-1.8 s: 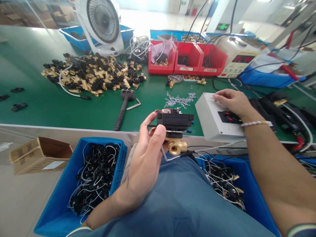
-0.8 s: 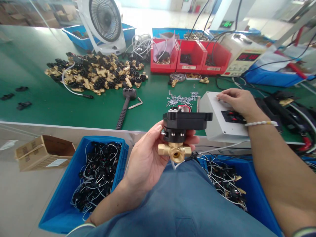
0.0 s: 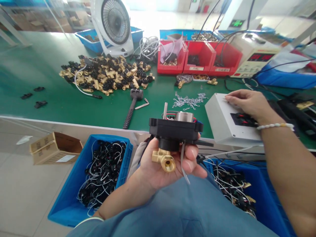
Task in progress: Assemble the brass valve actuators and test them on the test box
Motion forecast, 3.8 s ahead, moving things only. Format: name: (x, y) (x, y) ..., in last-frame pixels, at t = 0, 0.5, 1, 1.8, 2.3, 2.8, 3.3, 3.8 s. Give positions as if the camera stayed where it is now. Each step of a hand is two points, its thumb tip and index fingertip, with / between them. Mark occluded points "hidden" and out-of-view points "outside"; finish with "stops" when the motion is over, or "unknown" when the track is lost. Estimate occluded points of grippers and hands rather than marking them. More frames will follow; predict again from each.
black actuator with brass valve fitted: (174, 137) (175, 139) (176, 139) (185, 137) (182, 133) (187, 134) (186, 132) (213, 159)
white test lead with black connector: (201, 158) (201, 158) (201, 158) (201, 158) (204, 156) (212, 162) (209, 164) (243, 180)
left hand: (170, 122)/(196, 137) (179, 131)/(201, 139) (175, 131)/(201, 139) (175, 123)/(194, 127) (182, 126)/(178, 119) (183, 123)/(182, 119) (181, 121)/(183, 119) (222, 154)/(208, 145)
right hand: (224, 99)/(225, 99) (232, 89)/(228, 99) (231, 89)/(228, 99) (236, 90)/(231, 95) (200, 156)/(193, 148) (192, 161)/(186, 160) (188, 163)/(183, 162) unknown

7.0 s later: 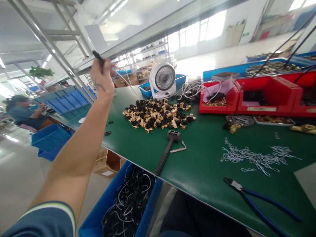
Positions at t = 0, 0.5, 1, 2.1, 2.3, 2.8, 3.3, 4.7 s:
black actuator with white cable: (141, 105) (200, 219) hidden (242, 208) (237, 205) (222, 193) (181, 161) (202, 199)
left hand: (103, 59)/(107, 60) outside unknown

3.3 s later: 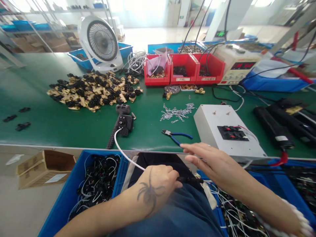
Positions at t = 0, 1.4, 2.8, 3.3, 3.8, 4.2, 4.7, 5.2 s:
black actuator with white cable: (125, 124) (135, 140) (147, 145) (149, 133) (142, 132) stops
brass valve with round black cap: hidden hidden hidden hidden (108, 116) (158, 158) (158, 163) (155, 166)
left hand: (179, 184)/(174, 184) (139, 148)/(127, 134) (150, 143)/(151, 143) (106, 101)/(101, 97) (112, 120)/(106, 111) (169, 173)/(161, 144) (167, 178)/(162, 147) (144, 140)/(148, 150)
right hand: (184, 154)/(177, 147) (199, 109)/(195, 105) (150, 155)/(151, 134) (154, 137)/(157, 127) (149, 148)/(150, 138) (158, 168)/(156, 148) (157, 177)/(157, 154) (150, 176)/(153, 157)

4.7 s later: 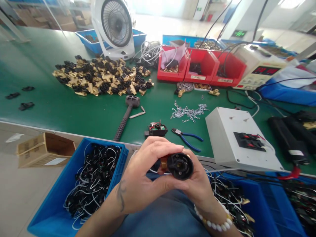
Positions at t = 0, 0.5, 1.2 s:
brass valve with round black cap: (177, 166) (168, 167) (175, 158)
left hand: (186, 184)/(186, 150) (159, 138)/(162, 149) (151, 121)/(157, 117)
right hand: (176, 182)/(173, 155) (162, 177)/(165, 157) (180, 170)/(171, 151)

